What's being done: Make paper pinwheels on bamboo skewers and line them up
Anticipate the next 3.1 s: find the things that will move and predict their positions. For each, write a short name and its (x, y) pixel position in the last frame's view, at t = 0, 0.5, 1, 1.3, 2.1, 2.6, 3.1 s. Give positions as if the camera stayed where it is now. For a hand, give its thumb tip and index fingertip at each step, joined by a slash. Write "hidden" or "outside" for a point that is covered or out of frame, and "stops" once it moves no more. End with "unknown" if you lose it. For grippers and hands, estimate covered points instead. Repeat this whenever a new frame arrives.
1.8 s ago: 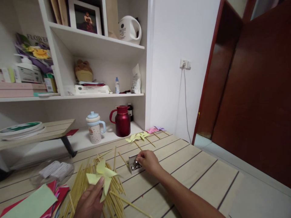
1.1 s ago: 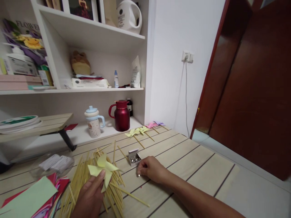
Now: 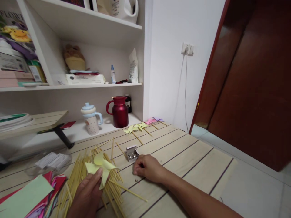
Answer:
right hand: (136, 173)/(134, 175) (136, 179)/(134, 180) (135, 179)/(133, 178) (137, 172)/(133, 176) (135, 175)/(135, 173) (132, 165)/(130, 164) (132, 165)/(131, 163)

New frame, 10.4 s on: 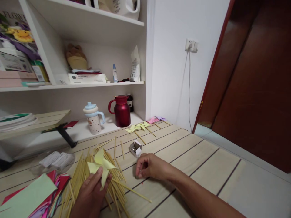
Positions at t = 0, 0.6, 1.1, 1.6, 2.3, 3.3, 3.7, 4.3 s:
yellow paper pinwheel: (101, 165) (102, 165) (108, 157) (107, 155) (105, 157) (105, 158) stops
left hand: (107, 185)/(103, 172) (108, 184)/(107, 173) (111, 163)/(111, 162) (113, 161)/(116, 160) (111, 161)/(112, 160) (112, 162)/(113, 160) (111, 162)/(113, 162) (111, 162)/(111, 163)
right hand: (138, 179)/(137, 175) (138, 178)/(136, 178) (128, 172)/(130, 172) (115, 186)/(114, 185) (116, 192)/(110, 180) (115, 190)/(108, 189) (114, 191)/(107, 189) (116, 194)/(110, 186)

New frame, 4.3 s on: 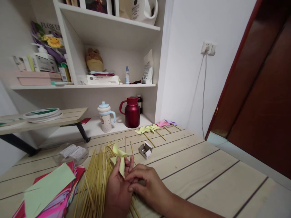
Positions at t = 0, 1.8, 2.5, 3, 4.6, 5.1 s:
yellow paper pinwheel: (119, 156) (123, 157) (133, 160) (137, 162) (144, 162) (142, 164)
left hand: (123, 160)/(124, 161) (120, 160)/(121, 156) (135, 160)/(133, 161) (140, 162)/(137, 160) unknown
right hand: (128, 191)/(123, 182) (145, 174)/(144, 171) (146, 154)/(143, 160) (145, 158)/(143, 157) (146, 160)/(148, 161) (144, 165)/(150, 165)

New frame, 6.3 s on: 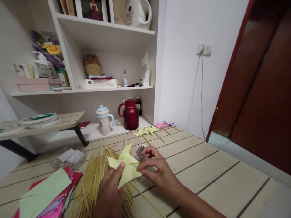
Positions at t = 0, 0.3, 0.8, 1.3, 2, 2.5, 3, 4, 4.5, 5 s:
yellow paper pinwheel: (125, 164) (127, 164) (129, 165) (133, 165) (133, 166) (134, 166) (133, 164) (122, 161) (127, 171) (127, 172)
left hand: (125, 182)/(126, 163) (127, 183)/(129, 167) (131, 179)/(132, 167) (138, 168)/(140, 169) (140, 166)/(139, 169) (142, 166)/(139, 171) (138, 165)/(138, 169) (128, 162)/(127, 162) (130, 171)/(129, 173) (132, 172)/(130, 173)
right hand: (139, 170)/(137, 172) (137, 172)/(136, 172) (138, 171)/(137, 172) (138, 172)/(140, 172) (141, 169)/(145, 171) (142, 169)/(144, 172) (140, 166)/(144, 169) (142, 161)/(143, 166) (141, 166)/(140, 150) (136, 180)/(136, 166)

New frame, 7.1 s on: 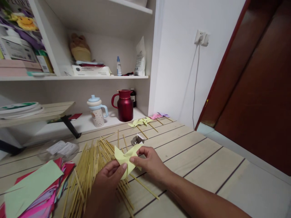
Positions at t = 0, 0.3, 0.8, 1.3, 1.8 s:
left hand: (130, 163)/(129, 162) (128, 162)/(129, 165) (126, 162)/(126, 168) (128, 162)/(127, 167) (129, 161)/(130, 163)
right hand: (131, 160)/(137, 161) (130, 161)/(135, 162) (129, 163)/(134, 162) (128, 164)/(131, 163) (130, 162)/(130, 160)

